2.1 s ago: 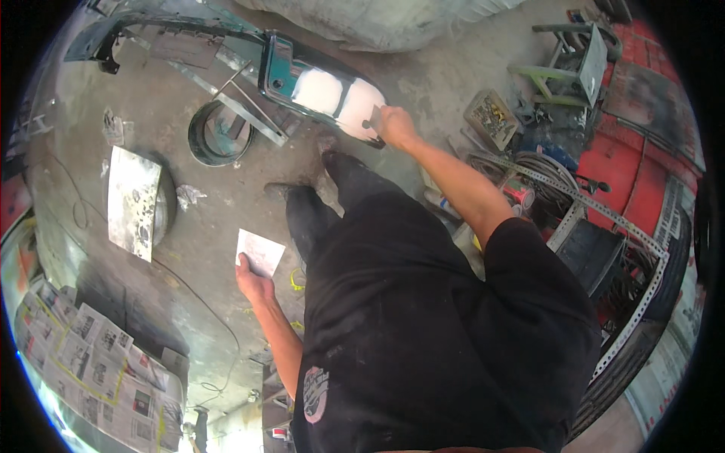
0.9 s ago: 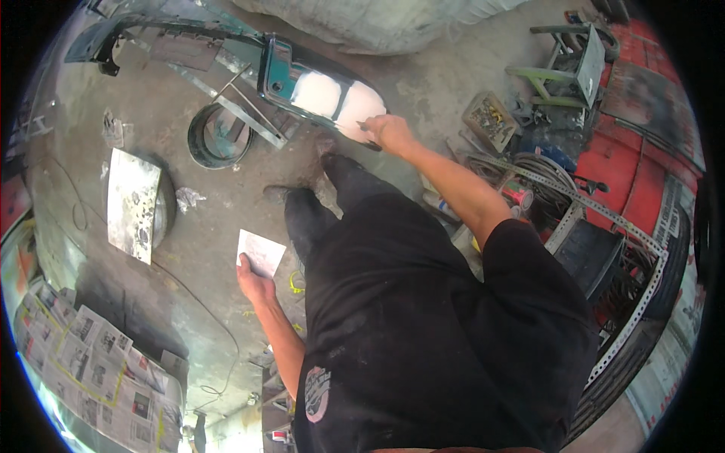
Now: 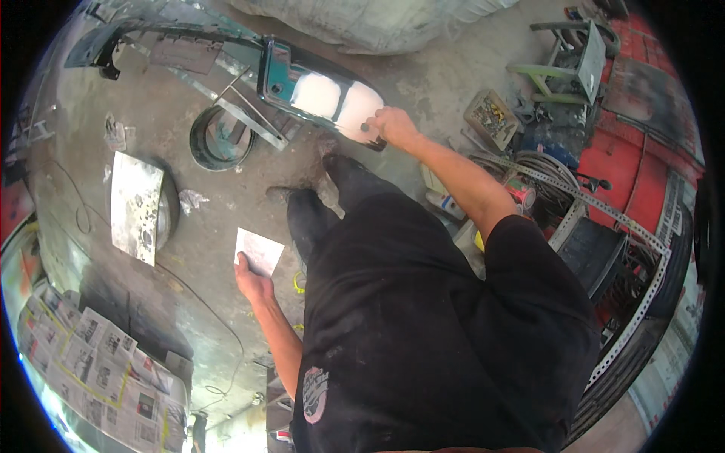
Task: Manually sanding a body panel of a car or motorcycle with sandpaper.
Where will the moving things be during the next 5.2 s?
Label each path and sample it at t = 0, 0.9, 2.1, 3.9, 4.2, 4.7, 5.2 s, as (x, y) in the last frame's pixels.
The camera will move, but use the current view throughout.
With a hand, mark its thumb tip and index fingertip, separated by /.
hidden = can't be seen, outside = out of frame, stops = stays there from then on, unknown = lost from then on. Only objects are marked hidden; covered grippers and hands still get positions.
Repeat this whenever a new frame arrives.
metal putty spreader with a teal-stained side: (259, 251) (262, 253) (257, 249) (274, 196) (252, 248) (253, 259) (302, 207)
gray metal putty spreader: (372, 126) (369, 121) (380, 133) (316, 200) (299, 220) (310, 216) (358, 242)
left hand: (239, 251)/(243, 242) (241, 253)/(246, 244) (237, 248)/(242, 240) (263, 190)/(265, 173) (226, 240)/(228, 223) (242, 242)/(252, 225) (274, 192)/(290, 185)
right hand: (376, 126)/(369, 123) (373, 124)/(376, 117) (385, 117)/(389, 112) (340, 222)/(312, 222) (319, 234)/(294, 229) (319, 225)/(315, 204) (371, 255)/(359, 247)

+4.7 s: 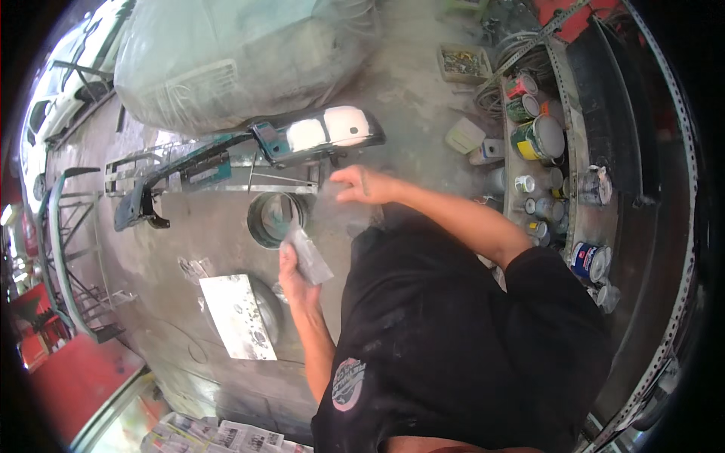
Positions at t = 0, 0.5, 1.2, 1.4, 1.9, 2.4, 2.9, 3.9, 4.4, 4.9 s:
metal putty spreader with a teal-stained side: (308, 255) (312, 186) (335, 183) (319, 173) (318, 176) (324, 205) (330, 202) (324, 206) (358, 157) (401, 109)
gray metal putty spreader: (332, 197) (353, 174) (379, 116) (344, 157) (331, 194) (323, 168) (316, 165) (391, 164) (382, 185) (428, 118)
left hand: (290, 241)/(294, 229) (283, 183)/(295, 177) (315, 174)/(323, 167) (321, 170)/(333, 161) (315, 179)/(328, 167) (318, 182)/(335, 174) (323, 174)/(338, 172) (304, 193)/(306, 191) (342, 167)/(333, 168) (374, 115)/(358, 114)
right hand: (341, 198)/(330, 187) (376, 181)/(355, 175) (398, 126)/(378, 111) (374, 178)/(346, 173) (354, 202)/(324, 202) (347, 173)/(319, 161) (340, 172)/(314, 163) (394, 155)/(386, 131) (389, 166)/(382, 164) (420, 104)/(424, 108)

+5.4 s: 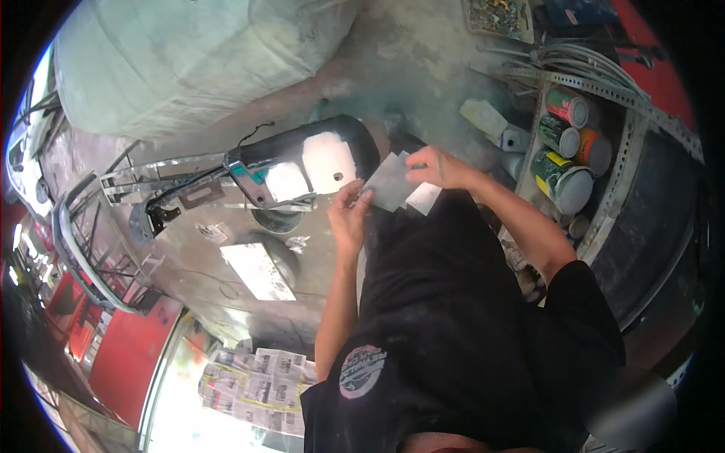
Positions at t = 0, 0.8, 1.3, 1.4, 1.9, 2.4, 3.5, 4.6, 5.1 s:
metal putty spreader with a teal-stained side: (389, 182) (335, 212) (291, 288) (291, 296) (313, 318) (302, 337) (306, 374) (307, 388) (309, 394)
gray metal putty spreader: (423, 196) (396, 206) (309, 296) (308, 312) (310, 331) (303, 355) (315, 387) (305, 394) (310, 403)
left hand: (370, 189)/(363, 180) (331, 229)/(329, 222) (280, 299)/(278, 289) (282, 309)/(278, 298) (303, 325)/(295, 317) (301, 346)/(297, 333) (311, 378)/(302, 368) (310, 394)/(301, 388) (313, 398)/(302, 393)
right hand: (412, 175)/(417, 170) (396, 203)/(388, 189) (320, 291)/(299, 295) (321, 302)/(302, 305) (329, 323)/(308, 332) (312, 347)/(296, 356) (317, 383)/(307, 388) (304, 394)/(297, 397) (310, 403)/(303, 406)

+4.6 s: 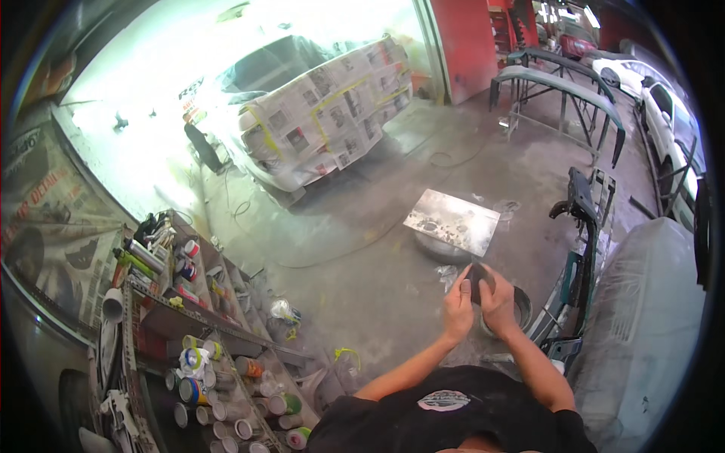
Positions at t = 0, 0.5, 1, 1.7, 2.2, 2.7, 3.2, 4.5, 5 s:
metal putty spreader with a teal-stained side: (471, 279) (464, 273) (479, 301) (462, 295) (461, 288) (465, 290) (447, 285) (465, 298) (473, 286)
gray metal putty spreader: (480, 282) (474, 281) (492, 262) (485, 285) (486, 275) (492, 268) (458, 297) (475, 305) (474, 313)
left hand: (465, 276)/(467, 262) (460, 275)/(464, 260) (472, 296)/(477, 286) (461, 292)/(465, 279) (463, 292)/(466, 278) (458, 288)/(463, 271) (441, 283)/(445, 267) (461, 294)/(469, 279) (468, 291)/(473, 276)
right hand: (483, 282)/(481, 264) (478, 284)/(476, 264) (493, 268)/(493, 251) (485, 288)/(484, 271) (488, 275)/(487, 255) (489, 274)/(485, 256) (459, 293)/(451, 275) (478, 303)/(478, 283) (477, 308)/(477, 288)

